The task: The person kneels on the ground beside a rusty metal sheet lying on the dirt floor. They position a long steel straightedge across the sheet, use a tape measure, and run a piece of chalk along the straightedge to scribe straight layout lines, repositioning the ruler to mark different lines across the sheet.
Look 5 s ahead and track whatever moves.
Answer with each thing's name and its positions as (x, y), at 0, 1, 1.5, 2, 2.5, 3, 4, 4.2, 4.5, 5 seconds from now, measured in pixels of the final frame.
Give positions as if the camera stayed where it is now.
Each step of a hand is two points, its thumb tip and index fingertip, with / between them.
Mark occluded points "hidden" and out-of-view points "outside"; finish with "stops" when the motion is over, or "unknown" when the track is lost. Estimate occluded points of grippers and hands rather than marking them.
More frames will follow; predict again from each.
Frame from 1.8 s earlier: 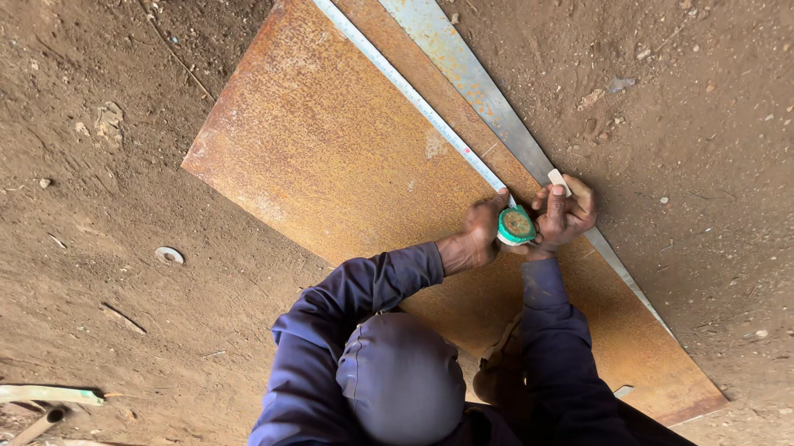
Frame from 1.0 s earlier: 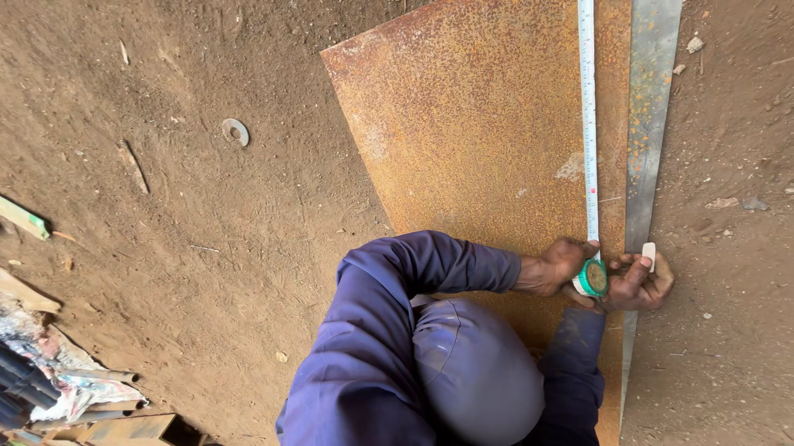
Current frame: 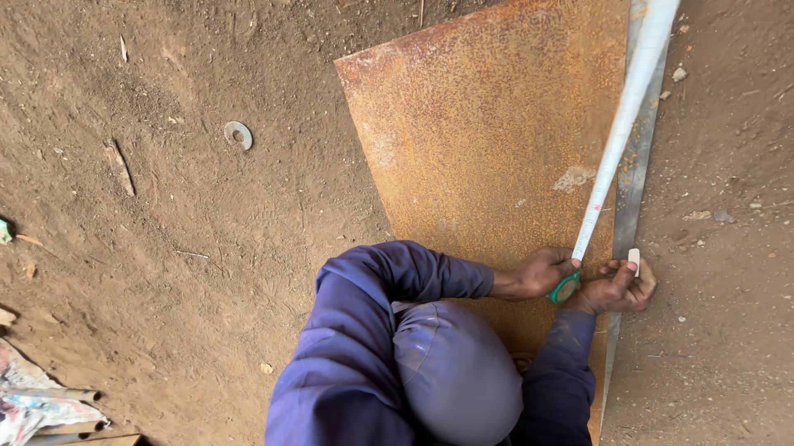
green and white tape measure: (566, 287) (485, 161) (454, 140) (429, 89) (364, 41) (335, 53) (356, 53) (358, 51) stops
white chalk piece: (634, 261) (623, 260) (597, 244) (570, 234) (587, 219) (548, 194) (459, 139) (458, 140) (458, 139) (461, 152)
left hand: (581, 261)/(579, 273) (489, 159)/(486, 159) (470, 136)/(465, 142) (433, 86)/(422, 93) (368, 37)/(355, 49) (341, 51)/(327, 49) (344, 52)/(343, 49) (343, 51)/(345, 46) stops
right hand: (636, 262)/(635, 260) (625, 259)/(628, 259) (606, 245)/(614, 236) (590, 225)/(599, 212) (597, 212)/(600, 212) (537, 192)/(547, 181) (456, 141)/(458, 131) (456, 140)/(459, 130) (455, 141)/(458, 130) (457, 154)/(462, 144)

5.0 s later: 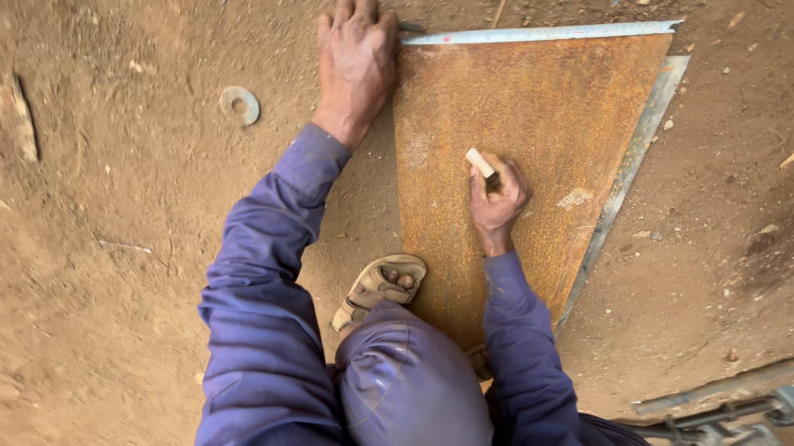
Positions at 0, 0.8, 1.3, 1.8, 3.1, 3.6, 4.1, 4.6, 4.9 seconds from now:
green and white tape measure: (398, 40) (389, 80) (496, 84) (522, 110) (472, 393) (429, 401) (422, 388) (416, 361) (408, 367)
white chalk piece: (480, 162) (490, 220) (513, 240) hidden hidden hidden (362, 440) (377, 431) (385, 432)
long steel straightedge: (553, 445) (553, 445) (553, 445) (553, 445) outside outside (311, 439) stops
left hand: (376, 38)/(381, 27) (402, 77)/(386, 72) (504, 95)/(506, 83) (538, 137)/(531, 115) (469, 395)/(473, 393) (427, 403)/(431, 398) (421, 391)/(425, 384) (412, 364)/(419, 359) (404, 370)/(412, 365)
right hand: (475, 164)/(483, 155) (484, 218)/(488, 211) (523, 234)/(508, 241) (487, 363)/(489, 360) (353, 433)/(355, 430) (344, 424)/(348, 426) (361, 441)/(364, 437) (373, 434)/(379, 431) (382, 435)/(386, 432)

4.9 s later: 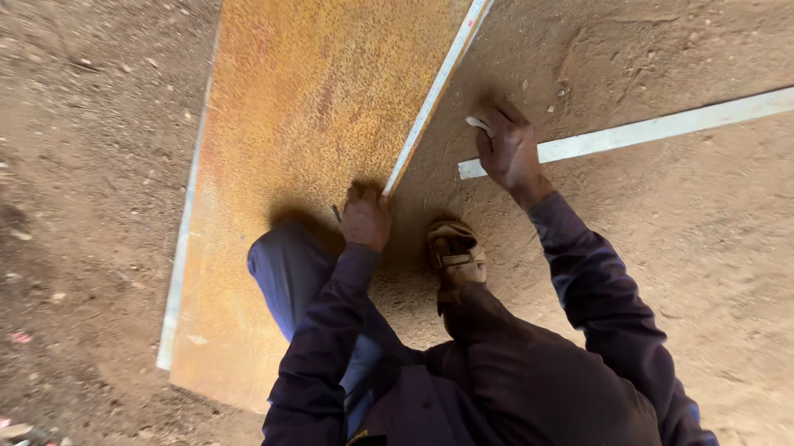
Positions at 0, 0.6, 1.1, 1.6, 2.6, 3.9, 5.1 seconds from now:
green and white tape measure: (380, 198) (383, 204) (383, 207) (383, 207) (385, 206) (391, 204) (381, 218)
white chalk piece: (478, 124) (498, 43) (491, 35) (491, 37) (489, 78) (411, 197) (416, 226)
left hand: (386, 198)/(375, 193) (388, 203)/(378, 203) (388, 208)/(379, 206) (387, 209)/(378, 209) (390, 207)/(380, 206) (396, 205)/(387, 201) (386, 221)/(375, 212)
right hand: (486, 122)/(477, 119) (500, 33)/(494, 36) (492, 24)/(489, 30) (493, 31)/(490, 36) (489, 67)/(492, 79) (411, 197)/(406, 192) (416, 227)/(414, 218)

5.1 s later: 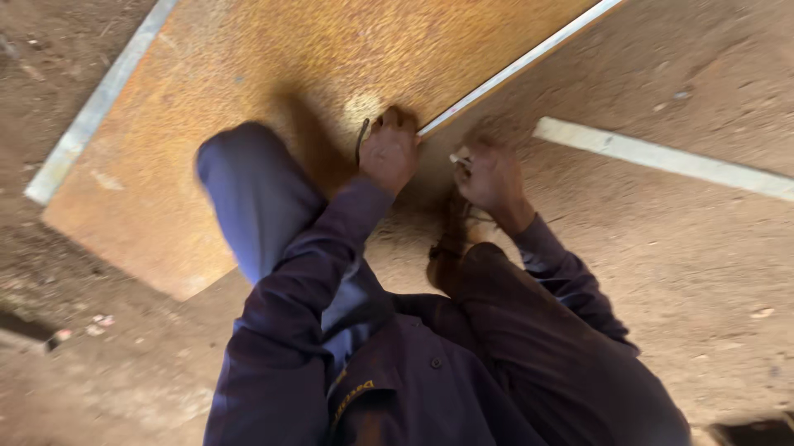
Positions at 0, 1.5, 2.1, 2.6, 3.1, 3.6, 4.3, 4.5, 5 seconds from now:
green and white tape measure: (413, 134) (333, 201) (344, 197) (345, 197) (345, 197) (345, 196) (253, 268) (249, 266) (236, 262)
white chalk piece: (459, 161) (367, 247) (354, 209) (358, 204) (354, 205) (373, 212) (263, 201) (260, 229) (259, 256)
left hand: (418, 140)/(409, 124) (328, 206)/(329, 202) (335, 204)/(331, 201) (336, 203)/(332, 204) (338, 205)/(333, 204) (335, 201)/(332, 201) (257, 263)/(249, 266) (250, 265)/(246, 261) (232, 262)/(233, 263)
right hand: (458, 162)/(462, 151) (368, 245)/(364, 243) (357, 208)/(355, 205) (359, 203)/(357, 203) (355, 204)/(353, 202) (373, 209)/(373, 210) (266, 200)/(269, 198) (260, 227)/(261, 225) (261, 257)/(257, 253)

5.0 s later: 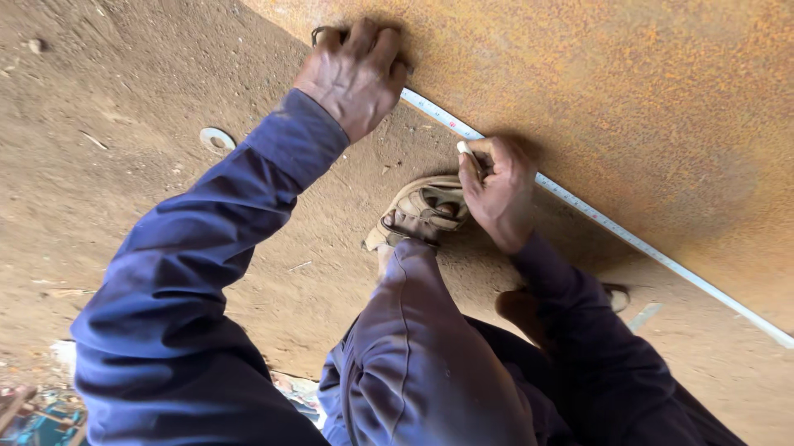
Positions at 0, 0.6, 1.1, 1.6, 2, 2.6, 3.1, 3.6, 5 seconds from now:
green and white tape measure: (397, 84) (396, 80) (393, 81) (391, 82) (394, 80) (381, 38) (634, 79) (715, 159) (695, 246)
white chalk piece: (466, 152) (455, 134) (453, 131) (439, 151) (491, 152) (695, 176) (668, 263) (689, 315) (623, 311)
long steel straightedge: (644, 317) (644, 317) (644, 317) (644, 317) (644, 317) (644, 317) (644, 317) (644, 317) (608, 352)
left hand: (391, 76)/(383, 70) (387, 82)/(371, 76) (385, 81)/(370, 71) (389, 73)/(375, 65) (388, 81)/(385, 67) (385, 27)/(385, 13) (613, 98)/(594, 76) (700, 170)/(692, 149) (629, 292)/(646, 293)
right hand: (463, 154)/(469, 147) (450, 139)/(460, 136) (448, 138)/(458, 138) (440, 154)/(446, 155) (498, 158)/(508, 150) (667, 147)/(684, 115) (669, 266)/(671, 265) (671, 321)/(686, 314) (609, 315)/(621, 309)

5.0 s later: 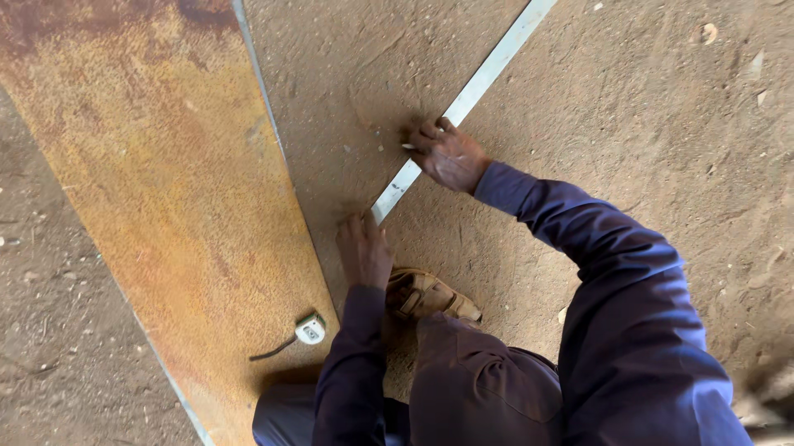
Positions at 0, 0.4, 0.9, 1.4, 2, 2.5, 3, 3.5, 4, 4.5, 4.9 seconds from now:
white chalk piece: (408, 146) (410, 156) (379, 156) (373, 134) (330, 130) (339, 128) (342, 135) (339, 124) (338, 123) (336, 118) (345, 117)
long steel straightedge: (469, 99) (471, 91) (417, 140) (329, 182) (280, 159) (252, 162) (247, 168) (243, 160) (242, 160) (245, 158) (249, 157)
left hand: (380, 230)/(367, 212) (384, 218)/(373, 202) (310, 294)/(296, 273) (128, 274)/(106, 261) (162, 171)/(113, 183) (160, 176)/(104, 187) (156, 185)/(102, 193) (154, 185)/(99, 193) (155, 184)/(99, 192) (158, 176)/(101, 188) (157, 177)/(109, 189)
right hand: (423, 162)/(408, 148) (427, 169)/(422, 159) (401, 167)/(398, 162) (382, 162)/(373, 147) (331, 160)/(324, 139) (337, 152)/(334, 137) (340, 159)/(338, 143) (342, 152)/(332, 132) (340, 151)/(332, 133) (336, 145)/(332, 131) (347, 143)/(342, 131)

